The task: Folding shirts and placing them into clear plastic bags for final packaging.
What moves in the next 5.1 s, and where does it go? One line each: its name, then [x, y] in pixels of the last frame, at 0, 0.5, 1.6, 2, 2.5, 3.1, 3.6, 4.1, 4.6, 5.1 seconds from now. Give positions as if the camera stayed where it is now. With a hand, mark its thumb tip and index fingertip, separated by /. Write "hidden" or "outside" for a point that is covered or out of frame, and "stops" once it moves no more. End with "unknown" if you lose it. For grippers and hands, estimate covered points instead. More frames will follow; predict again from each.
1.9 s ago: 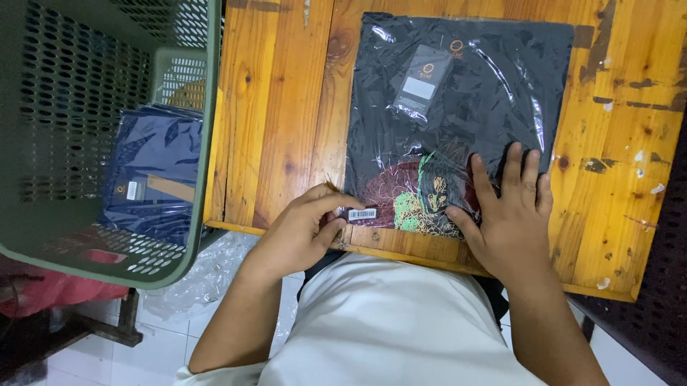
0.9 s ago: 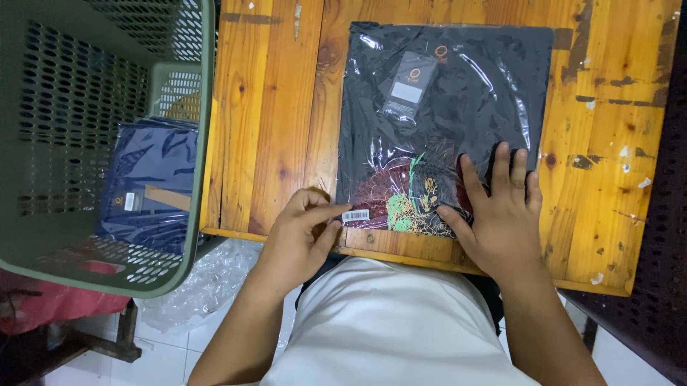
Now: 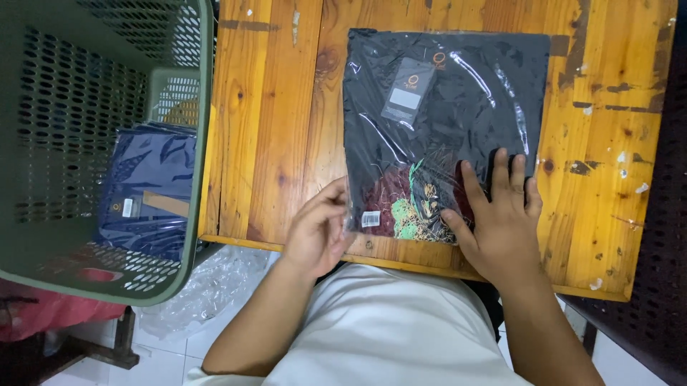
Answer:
black printed T-shirt: [443, 135] [445, 138] [440, 131] [437, 118] [424, 116] [424, 109] [422, 106] [411, 111] [414, 105] [412, 110]
clear plastic bag with barcode sticker: [443, 135] [445, 138] [436, 136] [433, 128] [419, 128] [420, 122] [418, 115] [408, 118] stops
left hand: [345, 212]/[358, 185] [370, 197]/[369, 205] [384, 197]/[360, 124] [419, 204]/[360, 148] [371, 177]/[367, 175] [381, 163]/[376, 166] [340, 156]/[336, 155] [368, 209]/[326, 207] [409, 218]/[409, 205] [373, 225]/[378, 216]
right hand: [447, 212]/[465, 165] [388, 228]/[387, 190] [423, 206]/[415, 205] [433, 211]/[430, 218] [418, 218]/[427, 208] [415, 235]/[425, 199] [424, 215]/[450, 178] [422, 228]/[431, 215] [435, 215]/[449, 211] [419, 245]/[447, 203]

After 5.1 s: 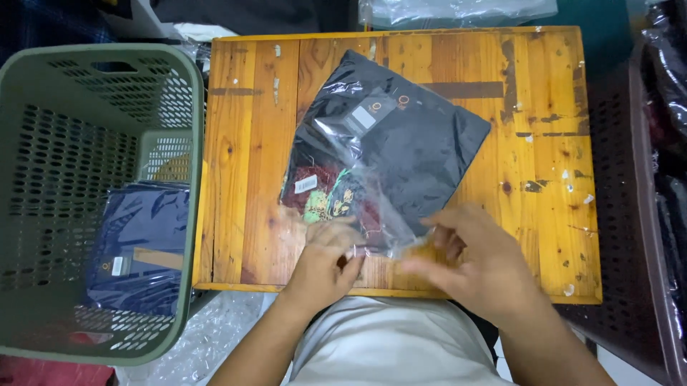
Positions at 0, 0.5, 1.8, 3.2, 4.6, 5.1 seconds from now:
black printed T-shirt: [383, 150] [381, 152] [380, 182] [351, 188] [371, 189] [371, 189]
clear plastic bag with barcode sticker: [381, 157] [379, 158] [369, 186] [430, 160] [126, 378] hidden
left hand: [360, 255]/[364, 246] [379, 256]/[386, 245] [322, 189]/[279, 156] [392, 283]/[351, 157] [146, 369]/[148, 384] [189, 332]/[200, 339]
right hand: [403, 268]/[423, 228] [415, 251]/[419, 246] [459, 146]/[465, 151] [451, 175]/[459, 161] [314, 256]/[297, 207] [216, 352]/[202, 346]

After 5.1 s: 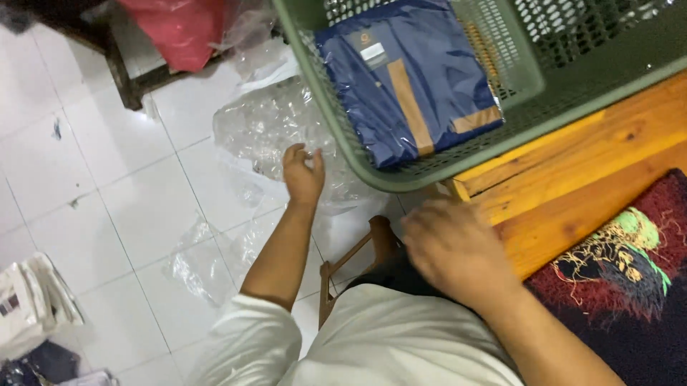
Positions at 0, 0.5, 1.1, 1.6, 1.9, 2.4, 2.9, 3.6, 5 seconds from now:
black printed T-shirt: [639, 295] [639, 295] [639, 295] [639, 295] [639, 295] [639, 295] [627, 304] [630, 296] [661, 311]
left hand: [318, 151]/[314, 163] [342, 174]/[326, 161] [330, 164]/[326, 150] [514, 316]/[535, 290] [600, 346]/[640, 285] [588, 345]/[638, 290] outside [665, 235]/[681, 208] outside
right hand: [404, 240]/[401, 222] [353, 219]/[349, 192] [447, 286]/[437, 254] [603, 295]/[639, 252] [661, 273]/[655, 228] [675, 262]/outside [625, 332]/[679, 303] [618, 366]/[619, 331] outside

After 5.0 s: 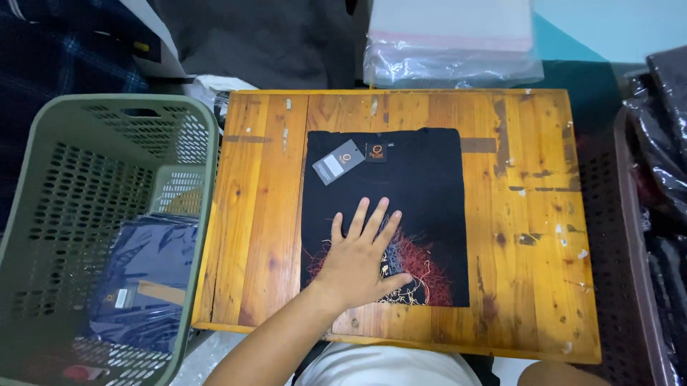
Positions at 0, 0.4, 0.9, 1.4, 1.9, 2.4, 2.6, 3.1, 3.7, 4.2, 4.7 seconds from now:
clear plastic bag: hidden hidden hidden hidden [447, 11] [435, 76] [435, 97] [424, 161] [373, 197] [379, 188] [383, 187]
left hand: [410, 279]/[399, 214] [417, 276]/[400, 217] [418, 275]/[401, 218] [415, 274]/[401, 218] [414, 273]/[403, 217] [415, 278]/[401, 218] [416, 281]/[400, 218] [362, 220]/[368, 211] [342, 287]/[346, 274] [335, 272]/[351, 261] [325, 261]/[346, 252]
right hand: [477, 279]/[499, 245] [471, 116]/[472, 112] [453, 65]/[455, 40] [463, 55]/[455, 51] [446, 71]/[451, 73] [439, 124]/[450, 138] [430, 154]/[440, 161] [412, 232]/[406, 229] [418, 298]/[417, 264] [444, 285]/[452, 263] [495, 269]/[506, 262]

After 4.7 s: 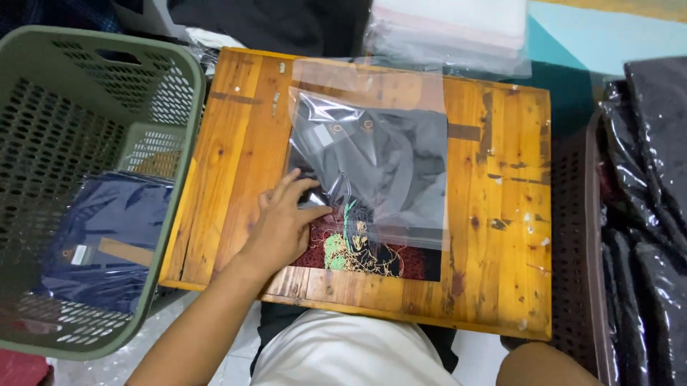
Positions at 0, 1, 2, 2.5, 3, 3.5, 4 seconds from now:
black printed T-shirt: [367, 191] [367, 191] [367, 191] [388, 189] [393, 194] stops
clear plastic bag: [369, 153] [379, 117] [369, 84] [344, 89] [344, 86] [349, 81] [344, 72]
left hand: [304, 222]/[326, 215] [336, 139]/[337, 130] [311, 111]/[310, 106] [351, 178]/[325, 144] [299, 128]/[290, 120] [310, 134]/[295, 121] [306, 127]/[292, 119]
right hand: [468, 232]/[478, 229] [461, 143]/[461, 141] [413, 139]/[431, 116] [395, 120]/[395, 112] [326, 164]/[356, 151] [362, 174]/[366, 152] [397, 187]/[400, 173]

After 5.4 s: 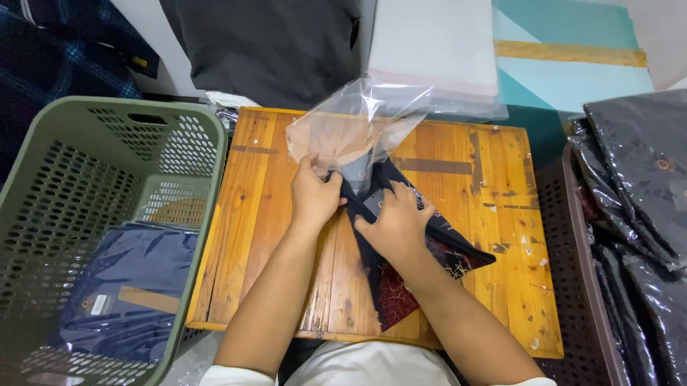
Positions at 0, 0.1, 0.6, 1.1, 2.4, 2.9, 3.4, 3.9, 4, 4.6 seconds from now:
black printed T-shirt: [403, 238] [403, 237] [422, 250] [469, 266] [442, 246] [431, 249] [428, 239] [426, 233] [428, 229] [420, 223]
clear plastic bag: [354, 129] [353, 127] [357, 127] [403, 151] [398, 140] [400, 141] [411, 157] [390, 141] [388, 134] [382, 148]
left hand: [336, 172]/[317, 157] [336, 172]/[315, 157] [316, 170]/[312, 164] [380, 194]/[375, 201] [397, 202]/[404, 178] [414, 216]/[428, 193] [445, 242]/[455, 230] [340, 184]/[339, 175] [355, 178]/[357, 166] [362, 197]/[353, 171]
right hand: [356, 219]/[385, 193] [364, 213]/[383, 193] [408, 229]/[411, 220] [472, 244]/[474, 238] [448, 211]/[454, 202] [422, 203]/[422, 191] [427, 208]/[433, 193] [427, 197]/[430, 187] [425, 197]/[427, 187] [422, 189]/[425, 178]

